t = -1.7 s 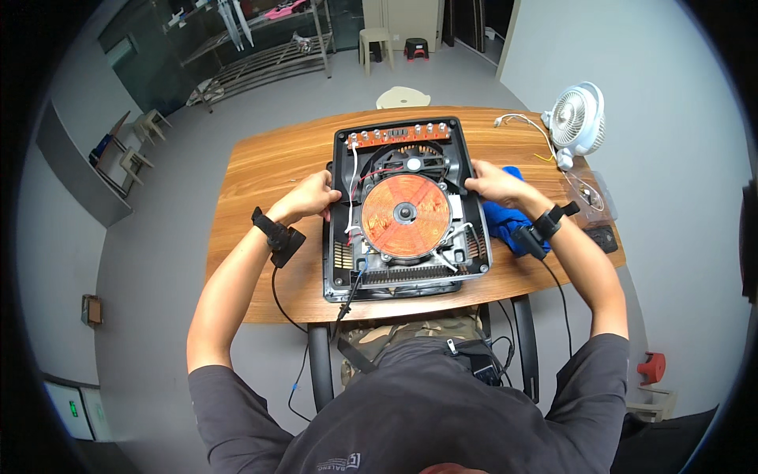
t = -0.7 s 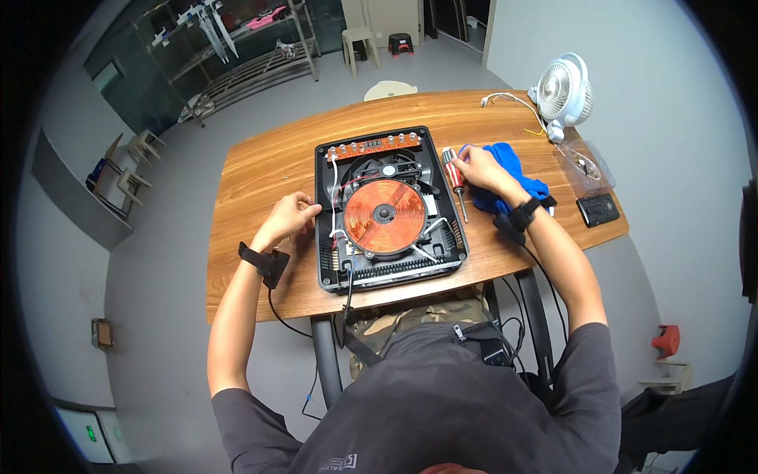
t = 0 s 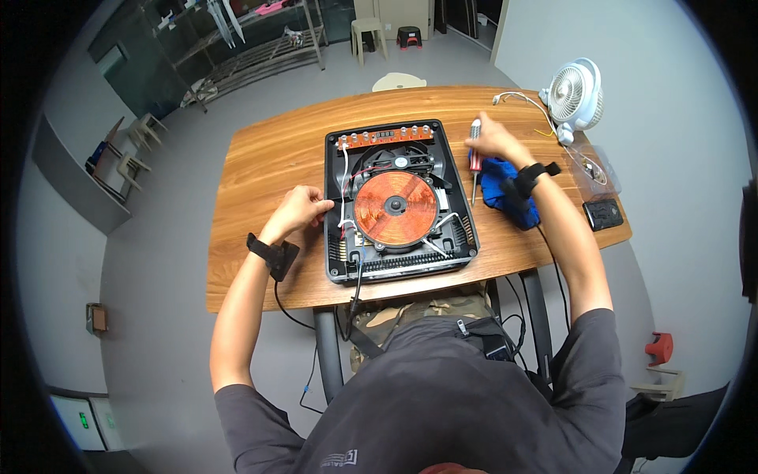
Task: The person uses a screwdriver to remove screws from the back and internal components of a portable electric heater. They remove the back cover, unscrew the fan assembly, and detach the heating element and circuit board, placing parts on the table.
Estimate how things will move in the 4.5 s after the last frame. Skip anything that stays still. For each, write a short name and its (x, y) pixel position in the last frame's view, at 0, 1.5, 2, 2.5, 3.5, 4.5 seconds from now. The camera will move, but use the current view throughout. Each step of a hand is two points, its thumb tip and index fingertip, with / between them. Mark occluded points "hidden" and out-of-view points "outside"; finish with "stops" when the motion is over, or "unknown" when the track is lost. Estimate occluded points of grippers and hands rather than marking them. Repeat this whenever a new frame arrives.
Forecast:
red, white and black screwdriver: (475, 156) (434, 139) (433, 142) (430, 140) (426, 130) (425, 121)
left hand: (332, 204)/(321, 213) (430, 163)/(420, 155) (434, 161)/(422, 151) (433, 159)/(418, 151) (437, 151)/(423, 141) (436, 149)/(422, 143)
right hand: (466, 140)/(478, 125) (422, 137)/(432, 108) (423, 139)/(430, 109) (420, 139)/(428, 109) (422, 114)/(432, 113) (414, 116)/(427, 110)

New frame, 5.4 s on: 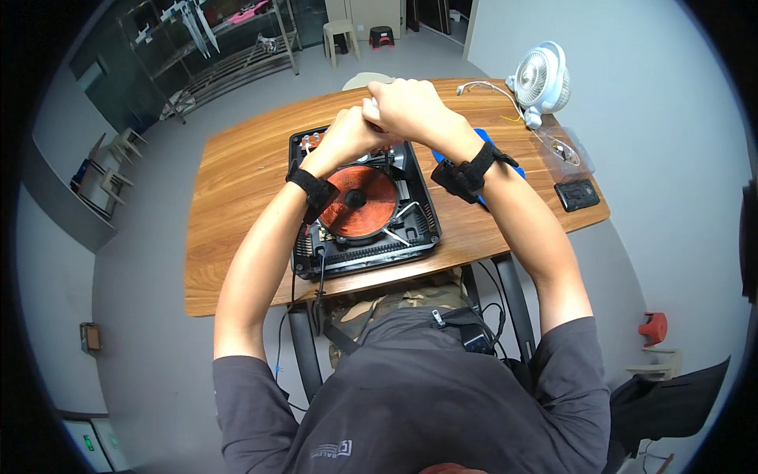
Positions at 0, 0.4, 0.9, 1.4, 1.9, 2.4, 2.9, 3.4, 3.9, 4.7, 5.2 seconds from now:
red, white and black screwdriver: (373, 116) (378, 126) (377, 132) (377, 133) (374, 131) (376, 134) (375, 131) (374, 132) (376, 129) (379, 138) (379, 136)
left hand: (397, 139)/(383, 138) (392, 147)/(381, 140) (387, 151)/(375, 142) (393, 150)/(380, 141) (392, 148)/(379, 136) (396, 154)/(380, 142) (395, 148)/(383, 140) (391, 152)/(381, 141) (388, 157)/(382, 144) stops
right hand: (368, 106)/(380, 102) (368, 107)/(383, 102) (363, 112)/(379, 99) (363, 116)/(377, 96) (365, 113)/(377, 101) (367, 122)/(380, 103) (365, 118)/(383, 101) (363, 120)/(378, 95) (370, 121)/(378, 100) (373, 126)/(386, 105) (369, 119)/(376, 95)

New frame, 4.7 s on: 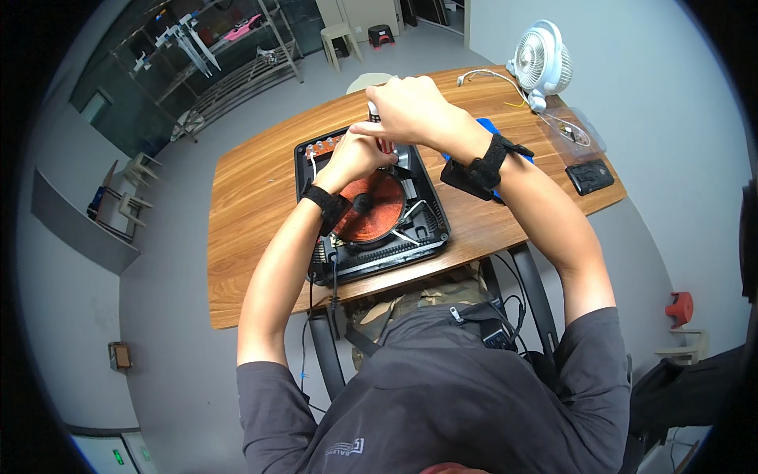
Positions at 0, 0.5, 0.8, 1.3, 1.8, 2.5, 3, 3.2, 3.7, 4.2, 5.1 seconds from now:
red, white and black screwdriver: (383, 140) (382, 138) (383, 136) (390, 132) (401, 128) (389, 133) (365, 148) (367, 151) (352, 157) (355, 157) (347, 154)
left hand: (393, 159)/(384, 147) (394, 157)/(379, 146) (396, 157)/(385, 139) (389, 172)/(387, 166) (395, 169)/(390, 165) (290, 181)/(284, 186) (265, 225)/(262, 228) (268, 221)/(263, 227) (285, 236)/(276, 233) (281, 236)/(279, 236) (251, 261)/(244, 254)
right hand: (373, 129)/(385, 106) (369, 122)/(373, 98) (372, 117)/(375, 99) (377, 112)/(385, 90) (393, 107)/(405, 93) (377, 114)/(393, 101) (352, 131)/(366, 113) (355, 133)/(367, 115) (337, 138)/(349, 119) (340, 139)/(350, 120) (331, 138)/(343, 116)

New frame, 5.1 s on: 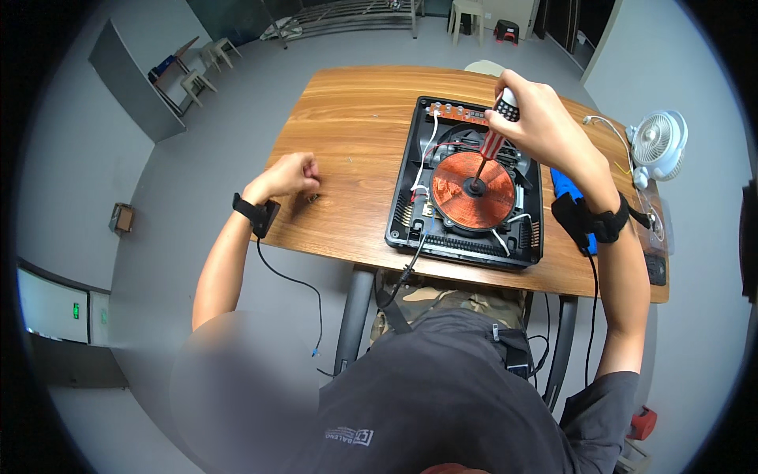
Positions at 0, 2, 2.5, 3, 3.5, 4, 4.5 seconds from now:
red, white and black screwdriver: (495, 136) (456, 170) (454, 174) (441, 166) (447, 155) (436, 157) (435, 160)
left hand: (316, 186)/(312, 176) (454, 194)/(453, 179) (454, 204)/(456, 184) (452, 198)/(447, 184) (454, 189)/(450, 171) (448, 188)/(449, 167) (451, 194)/(450, 175)
right hand: (490, 113)/(507, 99) (447, 170)/(459, 144) (438, 166)/(468, 150) (442, 160)/(453, 144) (449, 156)/(459, 141) (436, 160)/(450, 140) (437, 161)/(453, 148)

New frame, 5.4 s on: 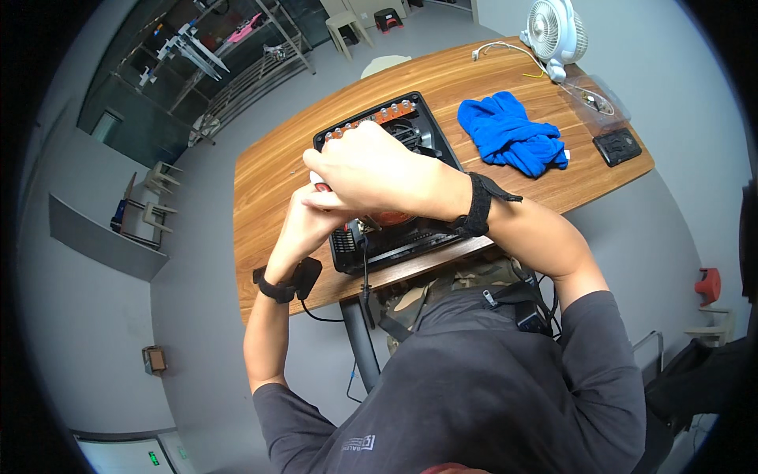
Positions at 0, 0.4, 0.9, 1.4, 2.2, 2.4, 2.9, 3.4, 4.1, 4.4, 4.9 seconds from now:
red, white and black screwdriver: (324, 190) (337, 194) (339, 197) (335, 189) (348, 189) (364, 178) (397, 157) (402, 158) (406, 157) (418, 154) (440, 139)
left hand: (357, 210)/(346, 196) (361, 212)/(355, 203) (363, 215)/(350, 206) (366, 212)/(355, 205) (369, 232)/(372, 217) (374, 234)/(375, 223) (376, 229)/(375, 222) (375, 227)/(375, 222) (328, 212)/(326, 208) (285, 236)/(282, 235) (290, 230)/(288, 234)
right hand: (316, 195)/(330, 170) (322, 197)/(322, 171) (327, 202)/(328, 176) (325, 194)/(331, 161) (322, 180)/(333, 150) (335, 165)/(347, 137) (368, 141)/(383, 110) (379, 134)/(394, 110) (384, 136)/(401, 112) (392, 132)/(404, 113) (416, 117)/(427, 102)

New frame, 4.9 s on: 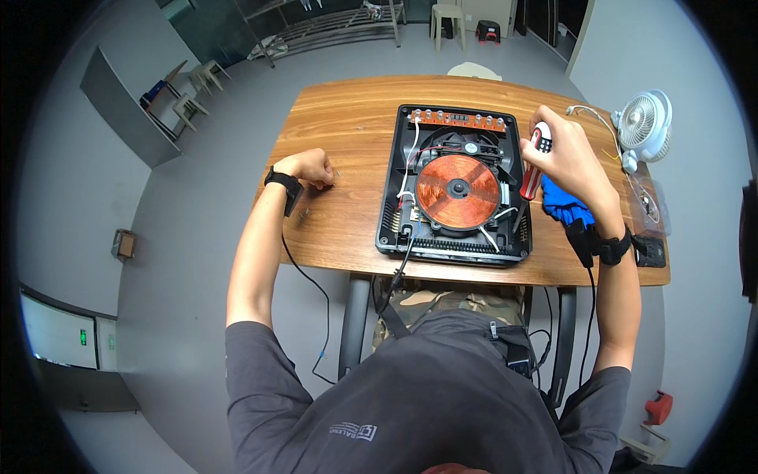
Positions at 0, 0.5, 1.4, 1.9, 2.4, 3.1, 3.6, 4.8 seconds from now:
small silver screw: (333, 184) (334, 180) (336, 172) (336, 172) (340, 173) hidden hidden (354, 131)
left hand: (329, 181)/(325, 184) (322, 182)/(320, 180) (314, 188)/(314, 185) (317, 169)/(317, 167) (336, 171)/(335, 172) (312, 201)/(312, 197) (315, 172)/(315, 173) (344, 136)/(337, 135)

